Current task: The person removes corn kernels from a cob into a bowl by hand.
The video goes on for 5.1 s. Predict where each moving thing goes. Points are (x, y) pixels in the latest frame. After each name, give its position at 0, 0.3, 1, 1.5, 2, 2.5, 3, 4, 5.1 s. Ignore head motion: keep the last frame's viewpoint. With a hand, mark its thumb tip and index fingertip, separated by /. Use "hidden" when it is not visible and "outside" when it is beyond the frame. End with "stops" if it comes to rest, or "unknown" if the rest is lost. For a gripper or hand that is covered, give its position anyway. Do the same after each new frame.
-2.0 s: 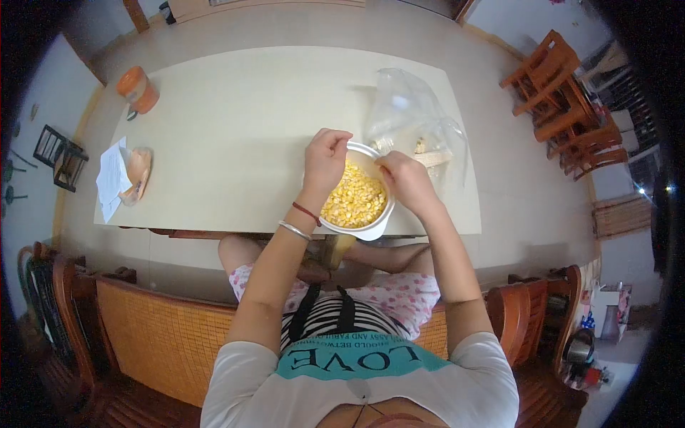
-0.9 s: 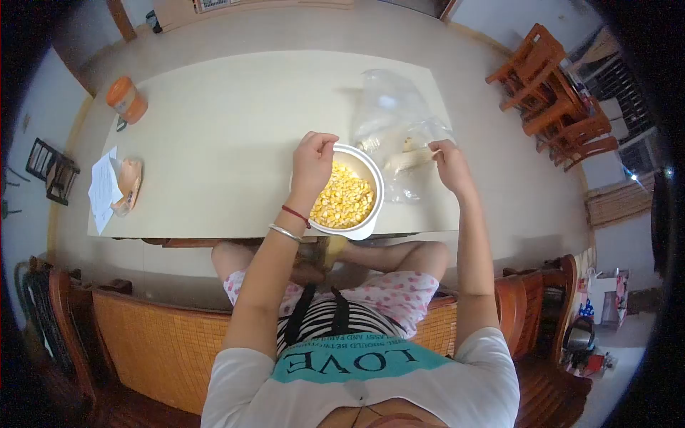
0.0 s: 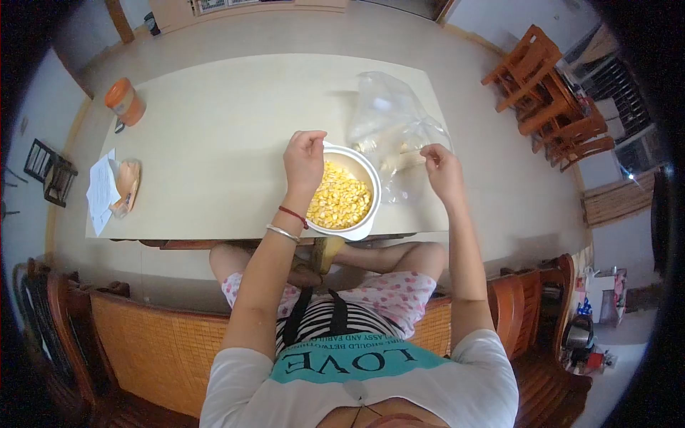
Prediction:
left hand: (320, 139)/(322, 136) (317, 138)/(320, 134) (319, 139)/(322, 136) (319, 139)/(322, 136) (325, 144)/(328, 140) (340, 158)/(343, 155) (340, 157)/(344, 157) (333, 152)/(336, 148) (345, 159)/(345, 161)
right hand: (426, 159)/(423, 152) (334, 215)/(321, 195) (353, 183)/(346, 177) (338, 203)/(338, 199) (343, 174)/(342, 173) (346, 161)/(342, 161) (348, 162)/(343, 163) (343, 166)/(344, 163) (349, 166)/(348, 165)

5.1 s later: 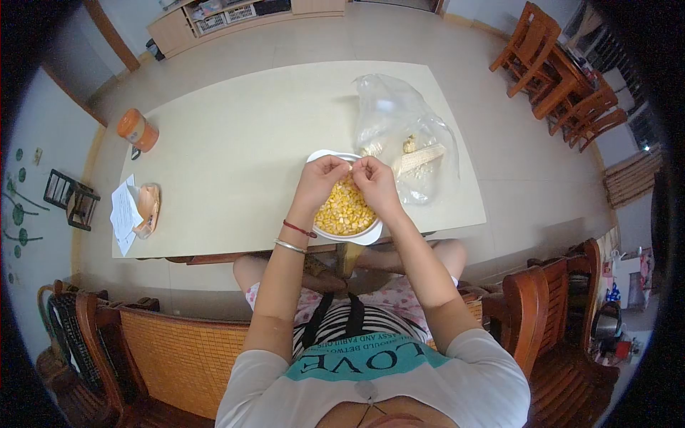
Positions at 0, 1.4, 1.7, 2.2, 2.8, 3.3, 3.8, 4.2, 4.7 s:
left hand: (347, 166)/(348, 168) (345, 166)/(347, 168) (344, 164)/(344, 164) (316, 149)/(318, 147) (307, 148)/(309, 143) stops
right hand: (354, 172)/(353, 171) (355, 172)/(354, 173) (397, 162)/(397, 160) (428, 155)/(432, 157) (418, 159)/(418, 156) (356, 211)/(349, 204) (364, 180)/(358, 175) (325, 216)/(314, 204) (330, 194)/(324, 185)

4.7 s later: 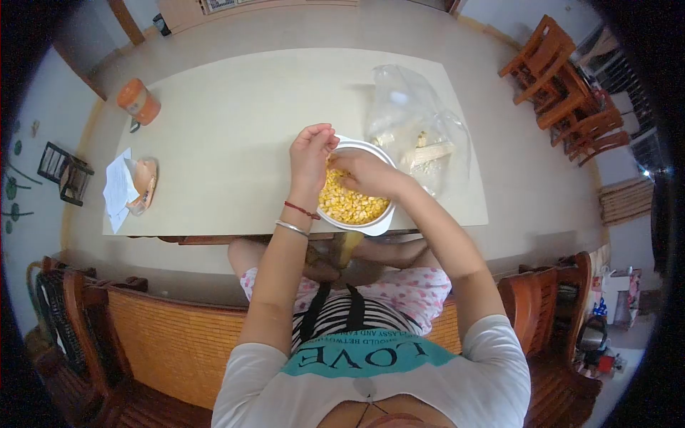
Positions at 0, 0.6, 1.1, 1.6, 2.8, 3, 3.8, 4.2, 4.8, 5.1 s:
left hand: (327, 131)/(328, 127) (329, 131)/(330, 127) (330, 131)/(330, 127) (330, 133)/(332, 128) (333, 133)/(335, 129) (333, 133)/(335, 128) (355, 157)/(355, 155) (353, 156)/(352, 155) (356, 159)/(354, 156) (358, 160)/(357, 158)
right hand: (342, 180)/(335, 171) (357, 174)/(354, 170) (326, 189)/(327, 186) (352, 189)/(342, 184) (368, 196)/(371, 195) (368, 196)/(368, 193) (361, 153)/(359, 153) (360, 155)/(357, 155) (358, 161)/(355, 162) (359, 161)/(355, 163)

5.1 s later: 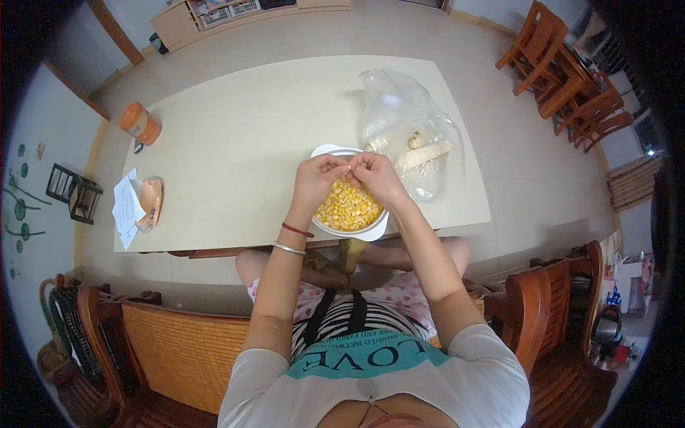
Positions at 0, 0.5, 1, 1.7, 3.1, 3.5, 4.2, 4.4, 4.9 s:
left hand: (348, 168)/(347, 166) (342, 165)/(341, 162) (342, 183)/(342, 181) (337, 173)/(336, 168) (328, 172)/(331, 167) (334, 180)/(335, 179) (333, 187)/(332, 188) (335, 186)/(332, 187) (341, 176)/(337, 174)
right hand: (351, 169)/(348, 171) (355, 163)/(352, 166) (435, 152)/(435, 154) (359, 171)/(359, 169) (343, 177)/(345, 176) (422, 150)/(419, 154) (427, 153)/(430, 147) (395, 155)/(395, 151) (345, 172)/(344, 172)

